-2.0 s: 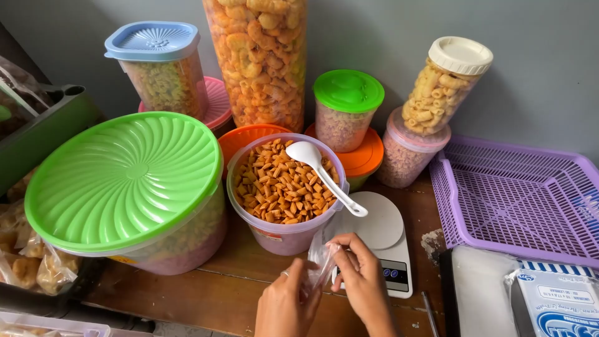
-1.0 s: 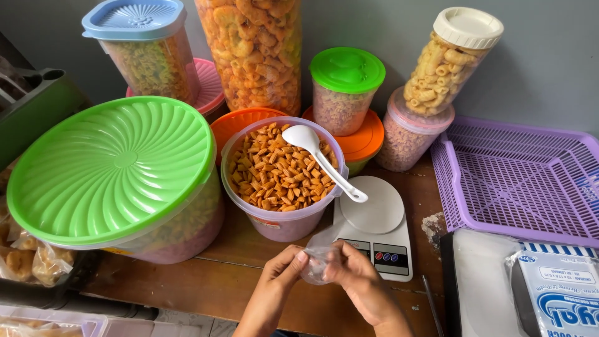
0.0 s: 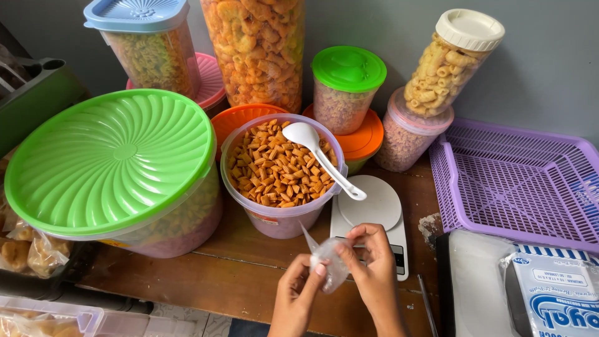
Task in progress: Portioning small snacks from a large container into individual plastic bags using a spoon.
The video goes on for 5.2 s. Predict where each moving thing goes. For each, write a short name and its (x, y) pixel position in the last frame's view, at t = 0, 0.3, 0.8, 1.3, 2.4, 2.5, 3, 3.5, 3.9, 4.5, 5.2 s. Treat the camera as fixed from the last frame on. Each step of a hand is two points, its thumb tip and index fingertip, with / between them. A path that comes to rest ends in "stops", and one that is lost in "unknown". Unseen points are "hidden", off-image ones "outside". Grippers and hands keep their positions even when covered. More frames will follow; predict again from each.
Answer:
small clear plastic bag: (327, 261) (333, 256) (321, 257) (325, 264) (321, 274) (317, 275) (311, 268) (294, 260) (284, 251) (278, 245) (273, 235)
white plastic spoon: (321, 157) (321, 157) (321, 157) (321, 157) (321, 157) (321, 157) (320, 159) (325, 137) (333, 138) (338, 156) (340, 163)
left hand: (323, 267)/(330, 269) (340, 284)/(341, 282) (304, 276)/(292, 244) (304, 279)/(311, 278) (347, 318)/(335, 237) (337, 319)/(332, 236) (329, 309)/(312, 237) (318, 298)/(294, 224) (310, 289)/(284, 217) (306, 275)/(277, 208) (303, 263)/(274, 199)
right hand: (337, 247)/(350, 236) (347, 271)/(333, 261) (349, 280)/(339, 264) (380, 251)/(349, 256) (334, 285)/(326, 280) (330, 288)/(323, 286) (350, 203)/(341, 173) (371, 175)/(351, 152) (374, 165)/(355, 144) (366, 172)/(357, 159) (366, 177)/(359, 166)

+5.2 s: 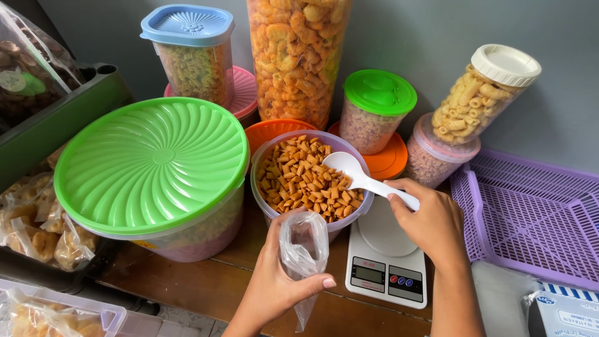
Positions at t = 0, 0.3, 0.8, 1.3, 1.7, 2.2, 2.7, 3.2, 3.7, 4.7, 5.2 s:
small clear plastic bag: (304, 249) (307, 250) (309, 205) (306, 207) (302, 209) (296, 217) (294, 237) (301, 243) (291, 241) (309, 216) (309, 217)
white plastic spoon: (368, 182) (373, 174) (375, 163) (346, 194) (343, 192) (382, 175) (342, 167) (368, 176) (347, 175) (368, 186) (355, 196)
left hand: (334, 281)/(305, 213) (338, 278)/(303, 214) (338, 218)/(289, 178) (336, 215)/(286, 180) (336, 217)/(284, 177) (319, 235)/(277, 183) (318, 259)/(280, 207) (324, 267)/(289, 217) (318, 256)/(279, 211) (333, 227)/(285, 183) (334, 228)/(283, 183)
right hand: (394, 198)/(386, 186) (400, 194)/(393, 183) (410, 185)/(403, 171) (391, 211)/(377, 200) (389, 210)/(378, 201) (417, 199)/(404, 181) (388, 191)/(364, 176) (404, 193)/(387, 181) (381, 192)/(365, 179) (407, 204)/(393, 190) (407, 215)/(388, 203)

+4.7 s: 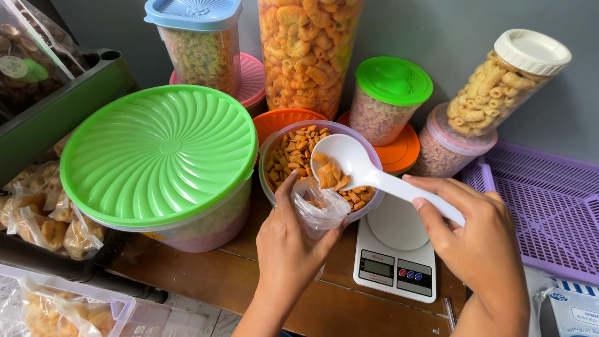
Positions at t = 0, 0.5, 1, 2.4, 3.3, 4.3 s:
small clear plastic bag: (318, 210) (319, 211) (307, 218) (316, 213) (311, 220) (310, 220)
white plastic spoon: (381, 180) (368, 191) (395, 182) (378, 189) (357, 137) (385, 172)
left hand: (343, 221)/(293, 175) (344, 222)/(292, 176) (319, 238)/(286, 187) (325, 232)/(293, 182) (325, 237)/(292, 189) (323, 236)/(293, 190)
right hand: (421, 199)/(407, 184) (423, 211)/(403, 198) (429, 204)/(417, 185) (415, 214)/(404, 193) (393, 160)/(377, 148) (420, 192)/(406, 178)

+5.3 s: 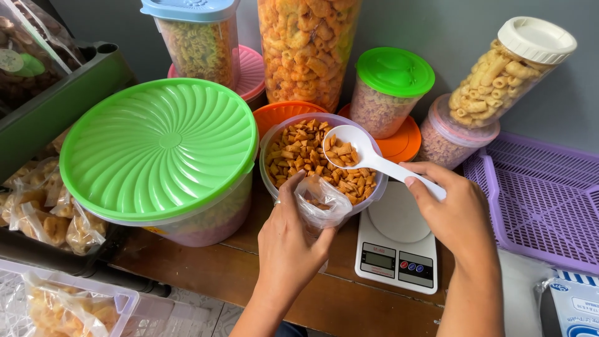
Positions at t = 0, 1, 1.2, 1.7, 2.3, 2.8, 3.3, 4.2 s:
small clear plastic bag: (322, 206) (319, 207) (305, 206) (300, 210) (310, 216) (310, 215) (320, 212) (322, 213)
white plastic spoon: (378, 163) (353, 187) (384, 187) (359, 186) (350, 149) (363, 162) (376, 166) (363, 194)
left hand: (330, 225)/(302, 175) (328, 223)/(294, 174) (318, 223)/(281, 174) (309, 231)/(275, 177) (321, 232)/(289, 182) (318, 233)/(288, 183) (333, 226)/(297, 180) (334, 226)/(298, 176)
right hand: (411, 183)/(402, 170) (414, 213)/(397, 209) (442, 209)/(426, 202) (413, 197)/(394, 197) (391, 169)/(376, 163) (396, 177)/(385, 167) (409, 182)/(401, 172) (430, 212)/(412, 211)

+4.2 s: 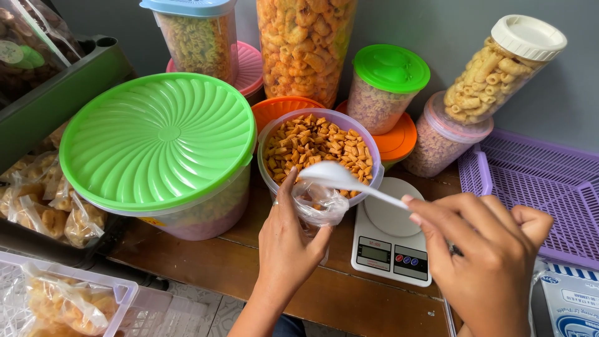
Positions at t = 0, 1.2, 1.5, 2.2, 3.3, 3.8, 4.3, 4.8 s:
small clear plastic bag: (318, 207) (316, 216) (314, 216) (318, 214) (324, 216) (320, 214) (314, 220) (310, 219)
white plastic spoon: (358, 187) (371, 146) (368, 161) (365, 164) (356, 204) (359, 200) (343, 131) (353, 132)
left hand: (330, 219)/(295, 170) (324, 233)/(295, 179) (322, 231)/(293, 180) (325, 232)/(298, 181) (333, 226)/(299, 170) (329, 224)/(295, 171) (329, 227)/(295, 177) (325, 227)/(293, 179)
right hand: (424, 204)/(405, 203) (403, 163)/(394, 152) (403, 177)/(392, 168) (394, 175)/(387, 172) (411, 230)/(403, 228) (408, 224)/(401, 221) (377, 148)/(368, 142) (389, 151)/(384, 146)

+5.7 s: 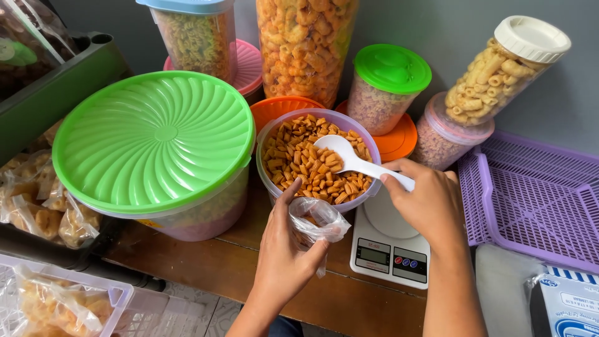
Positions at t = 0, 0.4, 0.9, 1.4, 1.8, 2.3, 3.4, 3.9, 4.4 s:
small clear plastic bag: (318, 224) (319, 221) (322, 223) (316, 218) (313, 220) (341, 233) (344, 266) (351, 290) (379, 297)
white plastic spoon: (361, 165) (375, 165) (367, 206) (364, 188) (350, 152) (361, 163) stops
left hand: (329, 236)/(300, 181) (330, 232)/(300, 181) (336, 229)/(305, 184) (332, 226)/(300, 177) (327, 228)/(297, 179) (352, 255)/(324, 189) (342, 255)/(327, 259) (345, 266)/(338, 265) outside/(387, 260)
right hand: (387, 177)/(381, 173) (408, 185)/(402, 175) (407, 227)/(404, 219) (403, 218)/(401, 206) (371, 172)/(380, 152) (368, 232)/(364, 229) (358, 265)/(368, 248) (379, 280)/(371, 283) (397, 288)/(387, 282)

